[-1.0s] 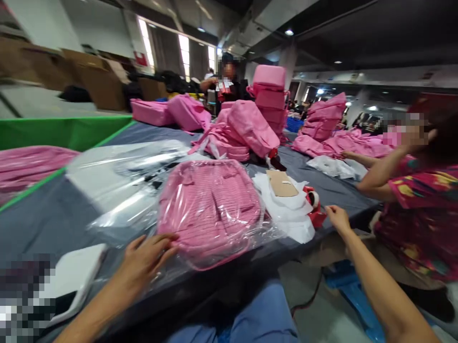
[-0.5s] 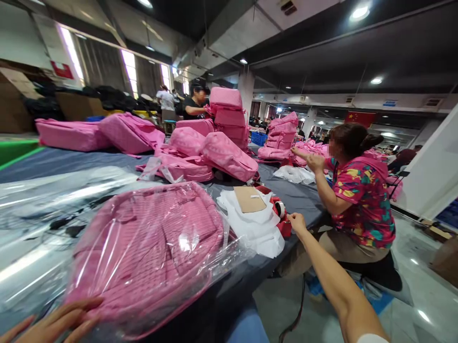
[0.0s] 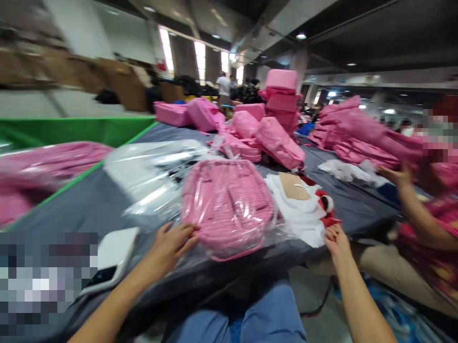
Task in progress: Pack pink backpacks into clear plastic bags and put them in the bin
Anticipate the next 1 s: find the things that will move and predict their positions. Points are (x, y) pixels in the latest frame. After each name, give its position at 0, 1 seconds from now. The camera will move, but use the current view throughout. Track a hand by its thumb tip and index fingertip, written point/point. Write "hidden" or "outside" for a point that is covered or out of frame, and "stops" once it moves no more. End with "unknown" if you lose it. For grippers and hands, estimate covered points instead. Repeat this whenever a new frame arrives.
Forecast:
right hand: (335, 213)/(338, 229) (209, 235)/(214, 228)

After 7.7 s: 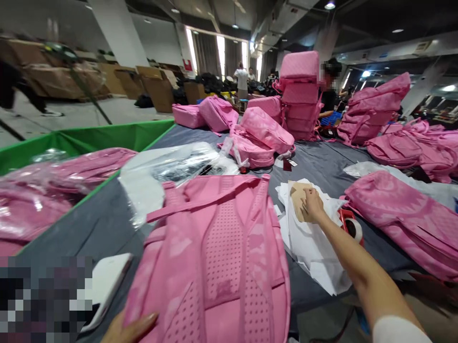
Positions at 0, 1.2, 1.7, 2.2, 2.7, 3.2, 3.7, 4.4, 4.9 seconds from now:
pink camouflage backpack: (213, 262) (224, 246) (228, 240) (225, 243) (200, 265) (204, 263) (226, 249) (219, 253) (213, 260)
left hand: (165, 297)/(163, 269) (175, 194)/(166, 195) (166, 197)/(164, 200) (145, 202)/(152, 211) (109, 189)/(125, 189) (183, 169)/(187, 174) (231, 192)/(239, 187) (261, 204)/(266, 197) (266, 203)/(268, 190)
right hand: (304, 202)/(304, 195) (239, 171)/(237, 173) (159, 211)/(169, 217) (173, 216)/(176, 222) (147, 192)/(139, 190) (167, 313)/(159, 314) (267, 180)/(277, 181) (263, 197)/(268, 198) (262, 218)/(274, 220)

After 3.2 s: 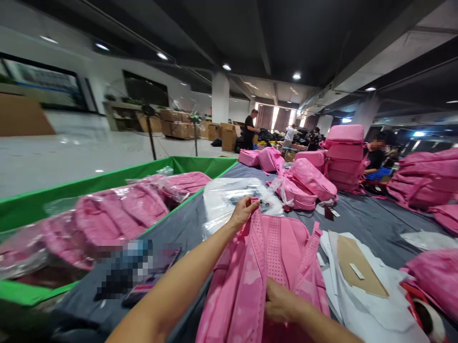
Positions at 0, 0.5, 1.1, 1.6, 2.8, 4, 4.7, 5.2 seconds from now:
pink camouflage backpack: (266, 281) (272, 281) (266, 283) (265, 286) (269, 284) (268, 323) (268, 309) (260, 265)
left hand: (261, 200)/(258, 204) (283, 227)/(289, 224) (307, 246)/(312, 240) (312, 246)/(314, 233) outside (258, 246)/(258, 244) (278, 244)/(273, 229) (278, 257)/(279, 243)
right hand: (241, 313)/(233, 311) (315, 223)/(323, 226) (315, 238)/(319, 240) (322, 253)/(333, 258) (287, 230)/(287, 216) (286, 252)/(284, 245) (279, 233)/(282, 230) (290, 234)/(289, 224)

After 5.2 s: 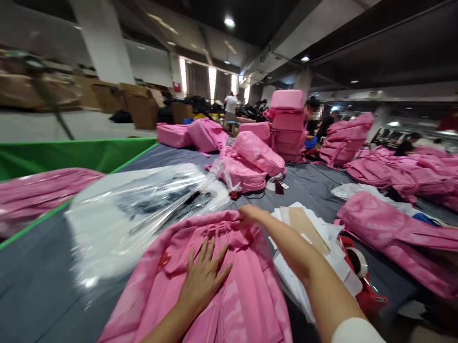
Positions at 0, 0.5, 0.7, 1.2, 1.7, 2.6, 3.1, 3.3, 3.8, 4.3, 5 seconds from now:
pink camouflage backpack: (204, 286) (210, 272) (219, 289) (228, 270) (233, 256) (222, 289) (231, 291) (232, 291) (239, 287) (230, 306) (230, 265)
left hand: (229, 263)/(229, 243) (232, 260)/(232, 238) (239, 259)/(236, 235) (242, 257)/(233, 234) (232, 239)/(232, 227) outside (224, 320)/(231, 296) (224, 324)/(233, 296) outside (133, 304)/(135, 279) (222, 280)/(217, 252)
right hand: (243, 227)/(240, 215) (240, 223)/(244, 218) (245, 227)/(246, 218) (196, 219)/(196, 219) (215, 251)/(205, 243) (236, 275)/(226, 270) outside outside (215, 313)/(205, 290) outside/(204, 320) (155, 237)/(161, 229)

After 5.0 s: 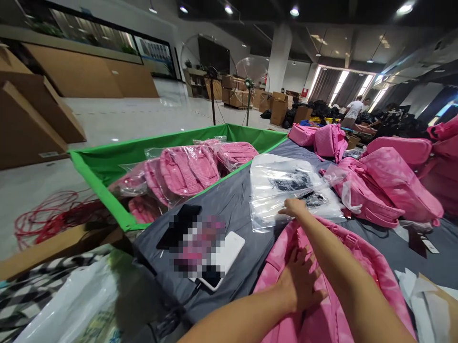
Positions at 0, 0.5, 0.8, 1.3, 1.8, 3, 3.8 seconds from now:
pink camouflage backpack: (333, 286) (331, 278) (330, 278) (330, 275) (326, 277) (324, 335) (324, 335)
clear plastic bag with black lettering: (292, 191) (291, 189) (289, 190) (290, 190) (309, 193) (403, 247) hidden
left hand: (329, 295)/(327, 263) (329, 296)/(328, 262) (330, 295)/(326, 265) (328, 293)/(326, 270) (329, 289)/(327, 260) (288, 213)/(282, 210) outside
right hand: (282, 213)/(285, 209) (286, 194)/(285, 196) (276, 209)/(276, 206) (272, 215)/(274, 215) (314, 176)/(313, 176) outside outside

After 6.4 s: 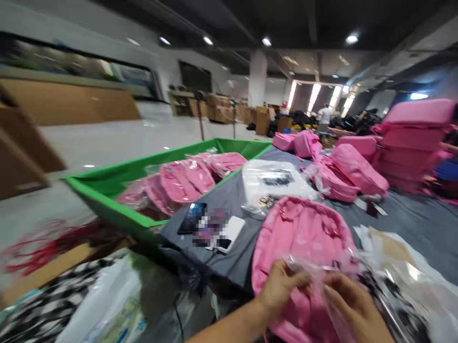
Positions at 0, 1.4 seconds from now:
clear plastic bag with black lettering: (372, 295) (306, 295)
left hand: (318, 276)/(313, 281) (256, 247)/(253, 240)

